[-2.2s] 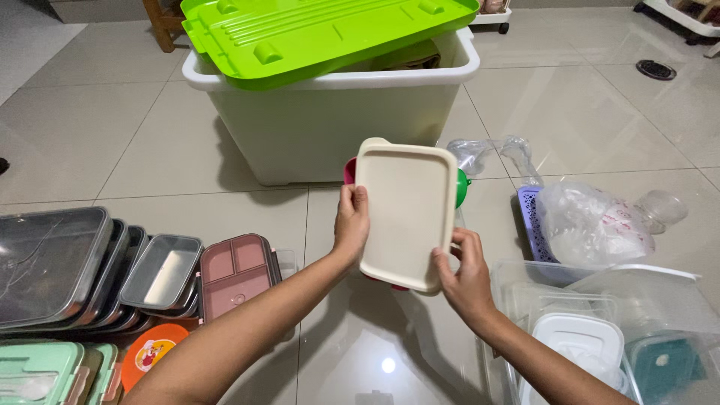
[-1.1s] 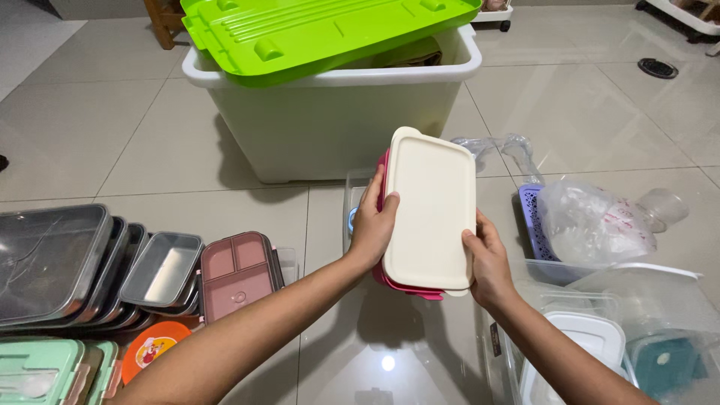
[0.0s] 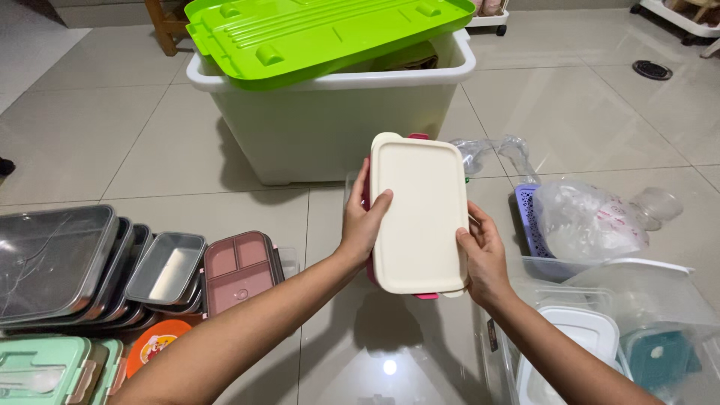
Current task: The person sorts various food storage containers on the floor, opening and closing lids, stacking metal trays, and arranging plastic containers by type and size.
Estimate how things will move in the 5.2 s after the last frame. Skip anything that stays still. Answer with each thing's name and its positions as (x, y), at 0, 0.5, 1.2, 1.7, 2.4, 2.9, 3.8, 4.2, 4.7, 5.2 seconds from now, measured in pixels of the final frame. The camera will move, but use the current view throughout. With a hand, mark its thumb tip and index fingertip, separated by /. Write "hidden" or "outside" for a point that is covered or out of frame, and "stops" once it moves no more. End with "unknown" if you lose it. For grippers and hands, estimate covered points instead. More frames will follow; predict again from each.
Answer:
cream rectangular lid: (419, 215) (447, 200) (286, 221) (110, 254) (16, 215) outside hidden hidden hidden hidden
magenta lunch box base: (415, 219) (446, 206) (289, 229) (125, 269) (43, 237) outside hidden hidden hidden hidden
clear rectangular container: (645, 322) (645, 322) (645, 322) (645, 322) (645, 322) (645, 322) (645, 322) (645, 322) (645, 322) (620, 344)
left hand: (390, 192)/(369, 158) (396, 210)/(384, 198) (215, 229)/(220, 215) outside/(50, 294) outside outside outside (416, 243)/(410, 236) (506, 322)/(496, 308) (496, 326)/(491, 300)
right hand: (459, 229)/(465, 203) (489, 208)/(479, 212) (366, 152)/(348, 152) (218, 157)/(212, 202) (84, 176)/(131, 175) outside (211, 214)/(221, 208) (496, 257)/(493, 243) (584, 293)/(583, 288) (667, 316)/(661, 331)

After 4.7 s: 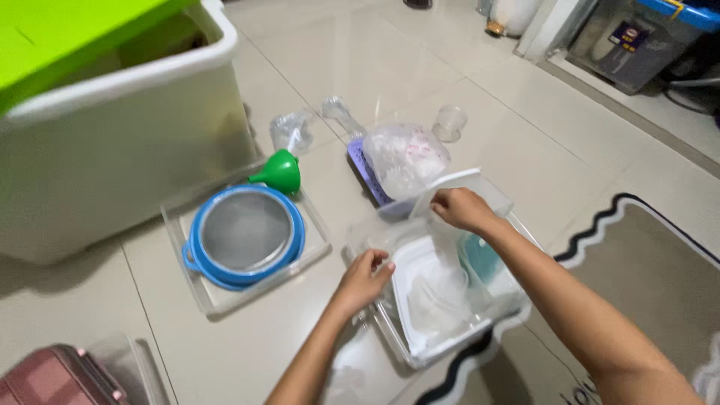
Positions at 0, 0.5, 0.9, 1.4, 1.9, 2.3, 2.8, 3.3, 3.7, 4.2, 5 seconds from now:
clear rectangular container: (472, 231) (473, 235) (481, 201) (516, 178) (390, 164) (286, 229) (294, 235) (299, 239) (292, 235) (284, 238) (298, 232)
clear clip-lock lid: (412, 268) (412, 268) (412, 268) (412, 268) (412, 268) (412, 268) (412, 268) (401, 262) (398, 265) (392, 250) (271, 232)
left hand: (393, 265)/(385, 257) (387, 273)/(377, 253) (384, 274)/(376, 260) (384, 273)/(379, 263) (277, 212)/(305, 207) (278, 238)/(252, 226) (277, 250)/(248, 236) (273, 255)/(248, 234) (269, 250)/(243, 233) (259, 250)/(236, 233) (267, 240)/(270, 233)
right hand: (436, 208)/(435, 204) (491, 194)/(493, 205) (539, 173)/(537, 167) (569, 158)/(560, 163) (373, 219)/(361, 207) (331, 282)/(304, 283) (344, 248)/(328, 241) (405, 240)/(405, 234) (406, 227)/(420, 238) (396, 218)/(397, 210) (341, 234)/(348, 215)

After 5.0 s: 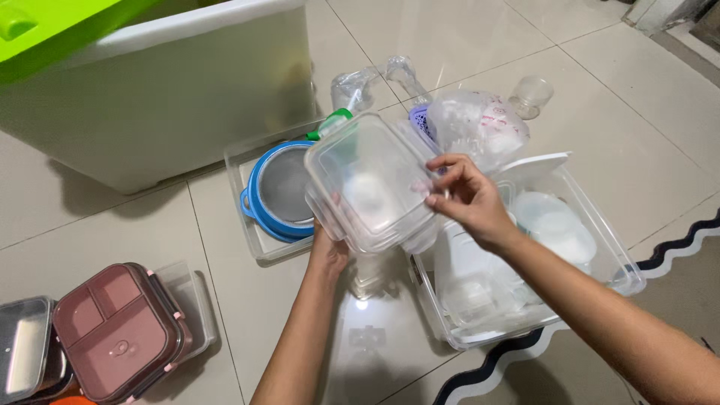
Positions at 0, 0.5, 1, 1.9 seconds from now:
clear rectangular container: (369, 189) (384, 196) (388, 194) (402, 212)
clear clip-lock lid: (372, 182) (388, 193) (389, 190) (401, 207)
left hand: (338, 191)/(336, 184) (333, 195)/(336, 182) (328, 192)/(347, 187) (358, 220)/(351, 188)
right hand: (431, 200)/(442, 181) (435, 181)/(435, 176) (442, 177)/(441, 177) (439, 177)/(433, 165)

